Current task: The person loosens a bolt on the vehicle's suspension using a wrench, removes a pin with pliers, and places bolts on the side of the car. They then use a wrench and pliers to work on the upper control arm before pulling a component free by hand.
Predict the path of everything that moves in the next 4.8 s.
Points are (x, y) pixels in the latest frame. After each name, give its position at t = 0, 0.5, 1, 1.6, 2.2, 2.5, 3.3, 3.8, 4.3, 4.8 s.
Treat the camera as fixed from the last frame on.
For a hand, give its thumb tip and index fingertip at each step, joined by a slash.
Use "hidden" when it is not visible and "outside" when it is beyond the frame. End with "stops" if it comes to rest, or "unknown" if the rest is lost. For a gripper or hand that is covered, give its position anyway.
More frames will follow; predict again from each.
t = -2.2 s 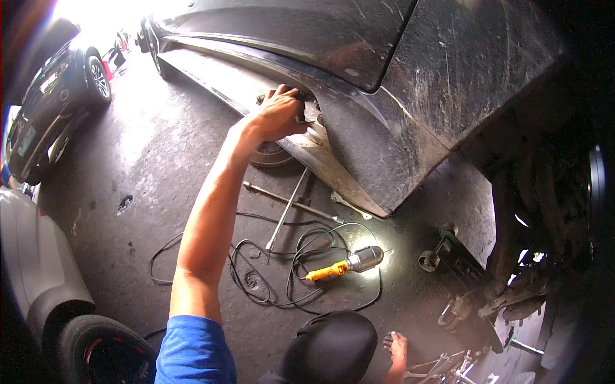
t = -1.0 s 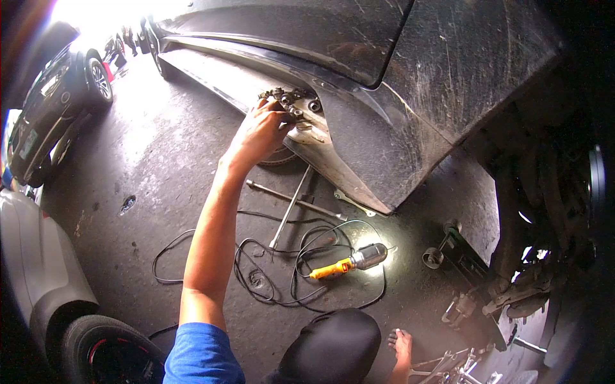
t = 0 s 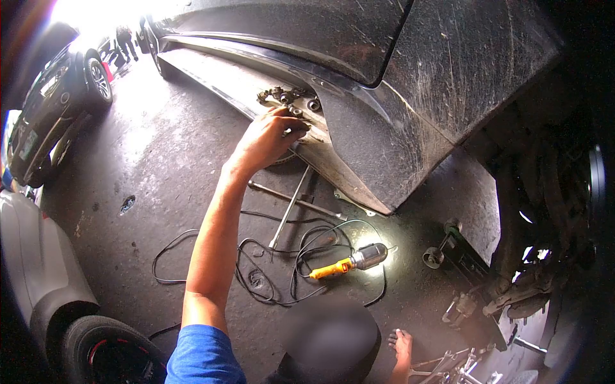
metal pliers: hidden hidden hidden hidden hidden outside outside outside outside (472, 354)
left hand: (302, 134)/(303, 126) (306, 134)/(307, 128) (301, 128)/(299, 124) (396, 274)/(392, 259) (459, 326)/(461, 313) (450, 335)/(452, 323) (439, 331)/(435, 323) (437, 330)/(433, 321) (420, 334)/(419, 326) (403, 330)/(400, 325)
right hand: (399, 330)/(394, 331) (399, 330)/(394, 331) (407, 317)/(404, 319) (446, 363)/(447, 360) outside outside outside outside outside (467, 364)/(462, 356)

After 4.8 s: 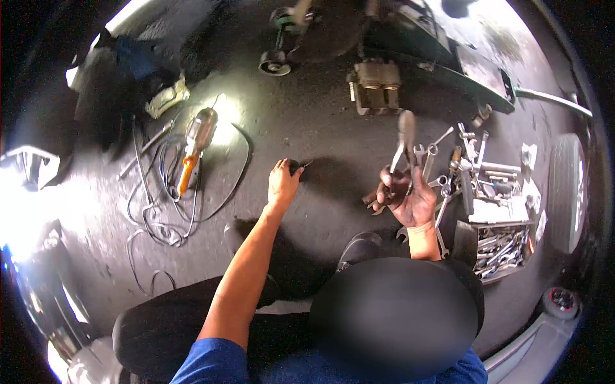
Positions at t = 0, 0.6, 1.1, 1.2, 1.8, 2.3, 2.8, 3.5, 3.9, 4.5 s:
metal pliers: (404, 146) (312, 162) (308, 160) (309, 160) (307, 160) (308, 155) (307, 157) (311, 157) (362, 147) hidden
left hand: (300, 167)/(292, 164) (301, 165)/(296, 162) (301, 165)/(297, 162) (300, 166)/(296, 162) (302, 164)/(296, 162) (307, 165)/(296, 162) (307, 166)/(297, 162) (306, 164)/(297, 162) (298, 155)/(291, 152) outside
right hand: (423, 166)/(392, 158) (326, 173)/(322, 157) (326, 177)/(316, 158) (327, 178)/(318, 159) (326, 175)/(318, 159) (326, 172)/(320, 154) (326, 176)/(318, 158) (327, 174)/(323, 159) (369, 162)/(370, 150) unknown

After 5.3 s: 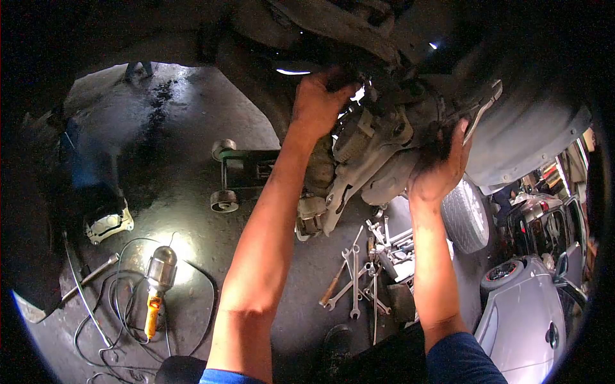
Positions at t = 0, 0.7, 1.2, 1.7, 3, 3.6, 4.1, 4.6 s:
left hand: (358, 88)/(346, 76) (358, 85)/(345, 68) (357, 83)/(345, 73) (356, 86)/(347, 72) (351, 85)/(355, 80) (361, 96)/(364, 92) (345, 73)/(353, 76) (347, 67)/(354, 73)
right hand: (460, 130)/(464, 109) (463, 129)/(459, 111) stops

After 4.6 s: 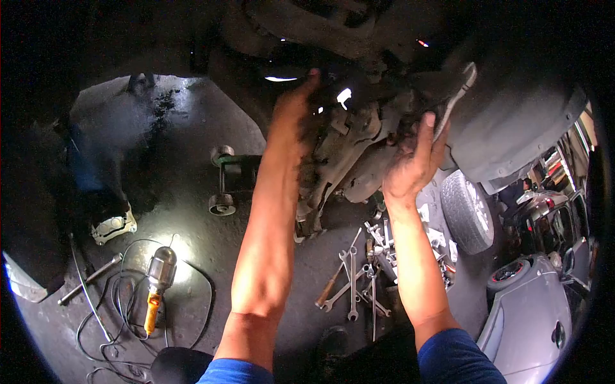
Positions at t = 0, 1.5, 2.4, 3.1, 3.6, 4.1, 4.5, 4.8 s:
metal pliers: (455, 96) (329, 144) (310, 109) (312, 110) (314, 108) (311, 112) (310, 116) (300, 135)
left hand: (316, 70)/(327, 75) (320, 66)/(323, 78) (324, 94)/(323, 87) (323, 93)/(318, 85) (326, 97)/(322, 81) (325, 103)/(316, 83) (326, 99)/(314, 79) (333, 87)/(316, 80)
right hand: (431, 118)/(428, 103) (329, 152)/(317, 151) (305, 120)/(298, 110) (305, 116)/(298, 106) (304, 114)/(293, 108) (296, 111)/(286, 106) (299, 112)/(296, 106) (291, 147)/(287, 138)

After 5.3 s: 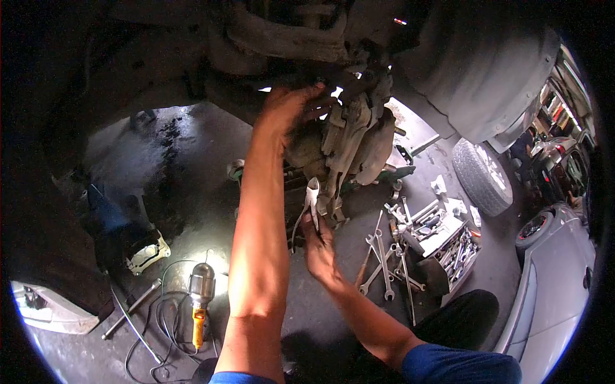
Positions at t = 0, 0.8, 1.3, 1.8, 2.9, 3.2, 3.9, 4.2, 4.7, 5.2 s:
metal pliers: (310, 204) (332, 197) (350, 202) (407, 14) (312, 40) (334, 88) (328, 90) (325, 90) (323, 89) (304, 119)
left hand: (324, 86)/(320, 83) (322, 88)/(321, 87) (326, 90)/(323, 88) (333, 87)/(317, 78) (271, 101)/(253, 106) (329, 110)/(304, 88) (326, 100)/(315, 86) (323, 99)/(313, 83) (319, 95)/(311, 81) (319, 125)/(314, 118)
right hand: (307, 215)/(303, 205) (330, 211)/(318, 209) (348, 214)/(327, 206) (399, 24)/(405, 21) (332, 48)/(324, 27) (360, 84)/(353, 66) (342, 87)/(343, 77) (350, 85)/(346, 81) (348, 90)/(347, 86) (327, 130)/(331, 123)

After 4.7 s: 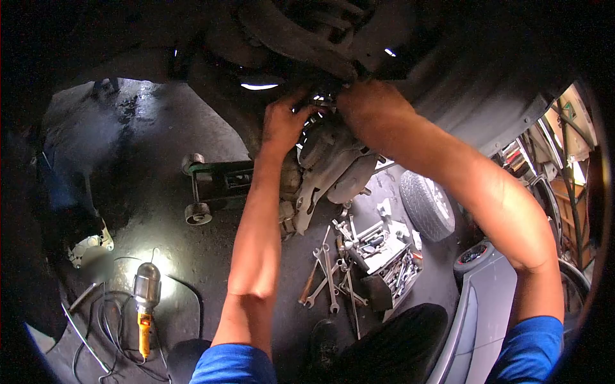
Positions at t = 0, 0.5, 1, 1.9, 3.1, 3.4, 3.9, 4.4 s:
metal pliers: (329, 105) (306, 130) (306, 129) hidden (300, 166) (303, 173) (314, 130) (314, 130)
left hand: (315, 107)/(309, 91) (306, 137)/(300, 128) (283, 111)/(270, 116) (266, 95)/(262, 109) (335, 106)/(307, 96) (328, 107)/(307, 99) (260, 67)/(240, 70) (263, 70)/(241, 77)
right hand: (355, 113)/(352, 108) (329, 148)/(331, 141) (316, 133)/(327, 127) (322, 124)/(334, 122) (305, 173)/(289, 170) (311, 172)/(298, 175) (322, 123)/(315, 115) (321, 127)/(314, 115)

